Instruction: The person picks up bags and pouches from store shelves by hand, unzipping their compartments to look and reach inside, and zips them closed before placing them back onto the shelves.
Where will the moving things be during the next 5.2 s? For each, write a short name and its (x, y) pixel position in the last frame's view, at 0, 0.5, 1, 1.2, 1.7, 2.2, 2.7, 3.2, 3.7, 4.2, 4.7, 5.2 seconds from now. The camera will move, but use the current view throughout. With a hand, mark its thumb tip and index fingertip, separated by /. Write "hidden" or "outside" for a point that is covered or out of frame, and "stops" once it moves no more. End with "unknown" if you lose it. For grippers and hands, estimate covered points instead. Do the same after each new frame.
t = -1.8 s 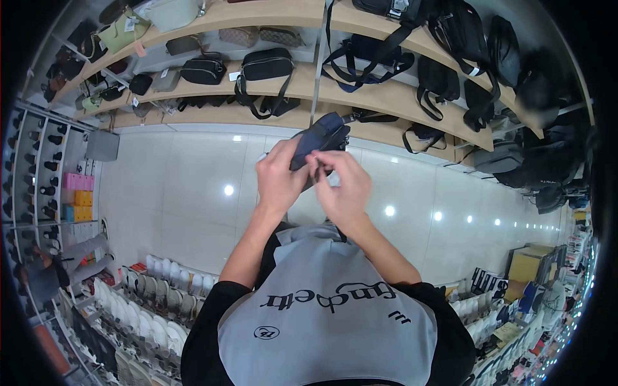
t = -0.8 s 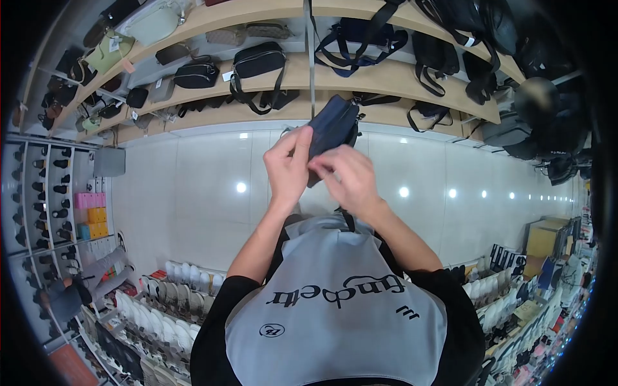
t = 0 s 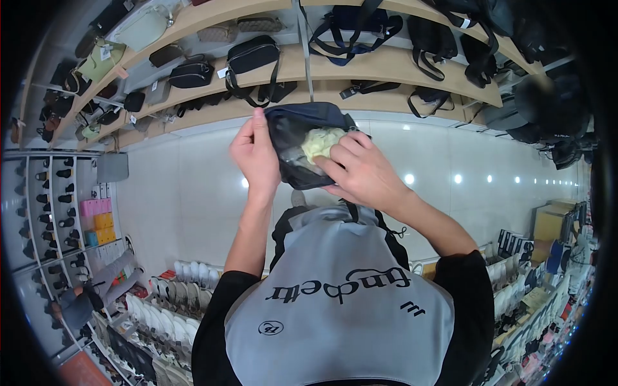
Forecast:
navy blue zippered pouch: (305, 143) (320, 141) (317, 152) (319, 154) (324, 172) (336, 154) (318, 137) (328, 140) (330, 132) (320, 139) (341, 130) (318, 130)
left hand: (254, 114)/(272, 128) (315, 141)/(314, 127) (295, 130)/(298, 118) (295, 135)/(303, 120) (288, 145)/(298, 127) (336, 193)/(302, 129) (309, 171)/(268, 122) (309, 173)/(289, 123) (321, 157)/(303, 112) (317, 163)/(279, 119) (336, 166)/(313, 114) (318, 151)/(278, 119)
right hand: (332, 194)/(318, 161) (336, 174)/(326, 166) (346, 203)/(324, 151) (350, 205)/(328, 171) (364, 219)/(356, 208) (358, 184)/(347, 156) (381, 128)/(372, 124) (386, 123)/(393, 127) (329, 172)/(334, 160) (376, 132)/(377, 138) (334, 155)/(340, 160) (377, 130)/(377, 130)

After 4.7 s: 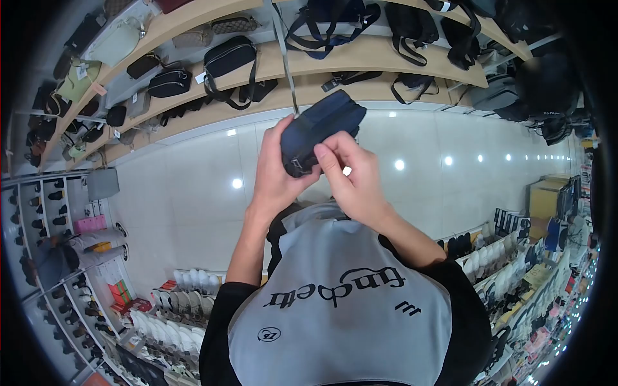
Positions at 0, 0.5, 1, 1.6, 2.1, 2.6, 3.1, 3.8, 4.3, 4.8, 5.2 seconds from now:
navy blue zippered pouch: (321, 129) (296, 131) (293, 131) (243, 148) (218, 146) (291, 97) (430, 13) hidden hidden hidden hidden
left hand: (320, 166)/(290, 115) (299, 153)/(254, 124) (279, 146)/(250, 128) (268, 190)/(271, 173) (241, 190)/(227, 164) (250, 137)/(259, 86) outside outside (346, 16)/(349, 16) outside outside
right hand: (315, 156)/(322, 160) (358, 126)/(359, 125) (290, 208)/(297, 203) (278, 157)/(281, 140) (244, 158)/(260, 136) (342, 168)/(344, 92) (435, 64)/(409, 47) unknown

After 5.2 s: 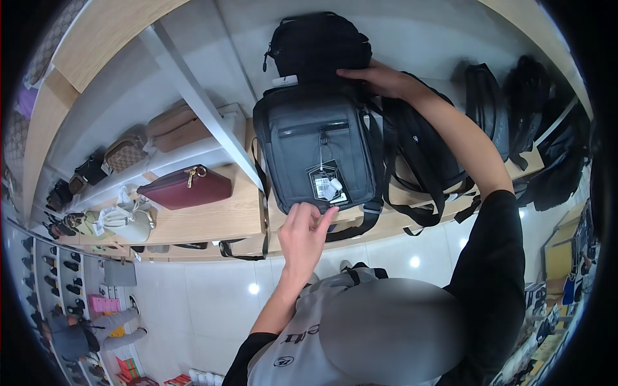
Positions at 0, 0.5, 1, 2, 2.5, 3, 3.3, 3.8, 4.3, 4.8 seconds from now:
black sling bag with red and white logo: (425, 140) (425, 140) (430, 130) (426, 132) (424, 141) (432, 135) (425, 121) (423, 129) (426, 136) (426, 136)
dark gray messenger bag with hang tag: (315, 150) (315, 151) (315, 163) stops
left hand: (334, 210)/(316, 218) (327, 216)/(315, 223) (324, 230)/(317, 239) (313, 222)/(326, 228) (325, 233)/(333, 236) (326, 242)/(336, 243) (322, 230)/(334, 230) (319, 230)/(331, 234) (336, 260)/(343, 266) (328, 289)/(329, 290)
right hand: (338, 72)/(337, 64) (374, 77)/(382, 68) (388, 130)/(401, 125) (382, 60)/(389, 51) (401, 88)/(402, 75) (425, 170)/(457, 131) (408, 140)/(447, 114) (438, 145)/(459, 130) (447, 228)/(444, 229) (396, 296)/(398, 296)

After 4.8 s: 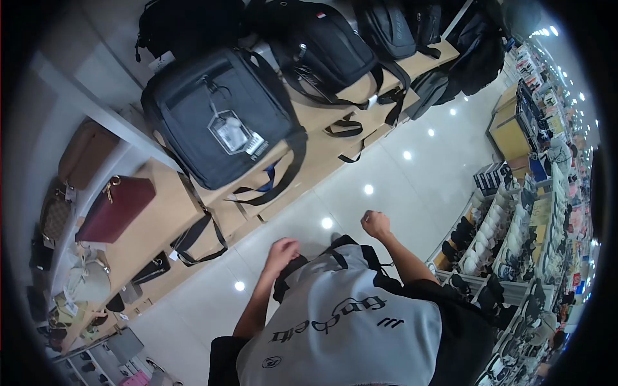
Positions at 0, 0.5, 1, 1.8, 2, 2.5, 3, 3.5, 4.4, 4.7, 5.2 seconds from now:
gray shoulder bag: hidden (339, 101) (339, 101) (339, 101) (339, 101) (349, 121) (352, 120) (384, 204) (437, 253) (442, 250) (455, 266)
left hand: (296, 243)/(298, 243) (307, 323)/(306, 324) (342, 313)/(342, 312) (341, 318)/(342, 317) (336, 312)/(336, 311) (319, 272)/(315, 275) (312, 270)/(309, 273) (341, 239)/(337, 236) (414, 252)/(405, 262) (422, 260)/(416, 268) (422, 279)/(413, 290)
right hand: (365, 219)/(368, 219) (408, 242)/(407, 243) (422, 256)/(420, 258) (387, 222)/(386, 221) (366, 187)/(363, 187) (356, 99)/(353, 103) (355, 106)/(354, 107) (394, 190)/(393, 178) (428, 252)/(434, 236) (429, 230)/(437, 218) (453, 244)/(459, 231)

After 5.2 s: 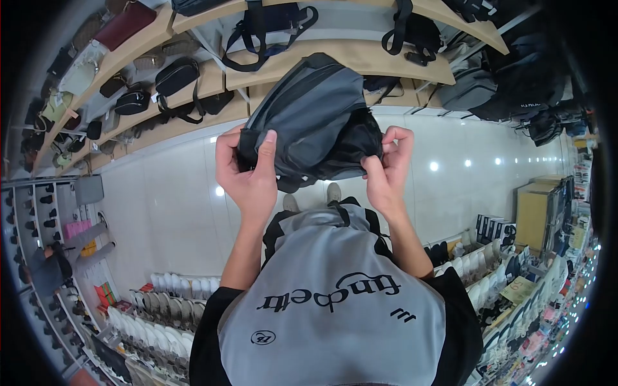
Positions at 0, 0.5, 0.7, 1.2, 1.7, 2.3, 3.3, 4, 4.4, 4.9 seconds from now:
gray shoulder bag: (309, 121) (348, 159) (341, 155) (330, 131) (351, 167) (316, 182) (327, 194) (336, 207) (341, 207) (321, 191)
left hand: (273, 136)/(254, 139) (308, 141)/(320, 151) (311, 128)/(322, 147) (308, 134)/(315, 144) (323, 171)/(308, 169) (233, 137)/(274, 137) (259, 131)/(290, 138) (261, 142)/(293, 147) (267, 145)/(299, 149) (246, 148)/(283, 146)
right hand: (368, 158)/(382, 141) (393, 152)/(407, 139) (363, 162)/(375, 154) (333, 185)/(331, 174) (366, 101)/(368, 102) (344, 217)/(326, 196) (355, 224)/(322, 190) (361, 247)/(335, 209) (363, 246)/(326, 221) (376, 190)/(365, 164)

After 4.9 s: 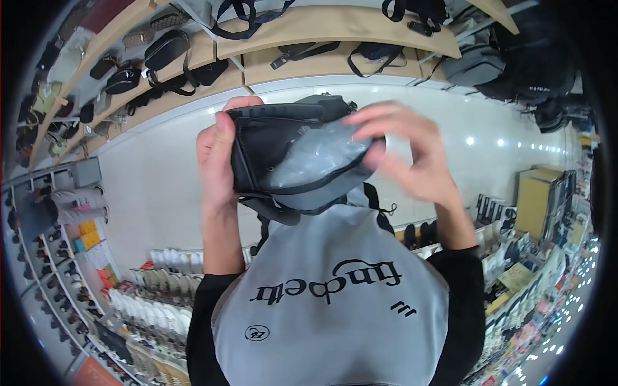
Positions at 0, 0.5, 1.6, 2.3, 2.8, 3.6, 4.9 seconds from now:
gray shoulder bag: (299, 154) (288, 162) (366, 112) (337, 143) (340, 121) (302, 112) (338, 32)
left hand: (216, 110)/(261, 107) (204, 113)/(249, 120) (330, 156)/(343, 119) (271, 106)/(288, 89) (316, 157)/(292, 104) (285, 145)/(262, 118) (252, 130)/(252, 132)
right hand: (369, 156)/(355, 126) (353, 136)/(351, 146) (328, 168)/(336, 167) (352, 148)/(374, 125) (377, 104)/(387, 84) (373, 125)/(375, 135) (355, 36)/(347, 43)

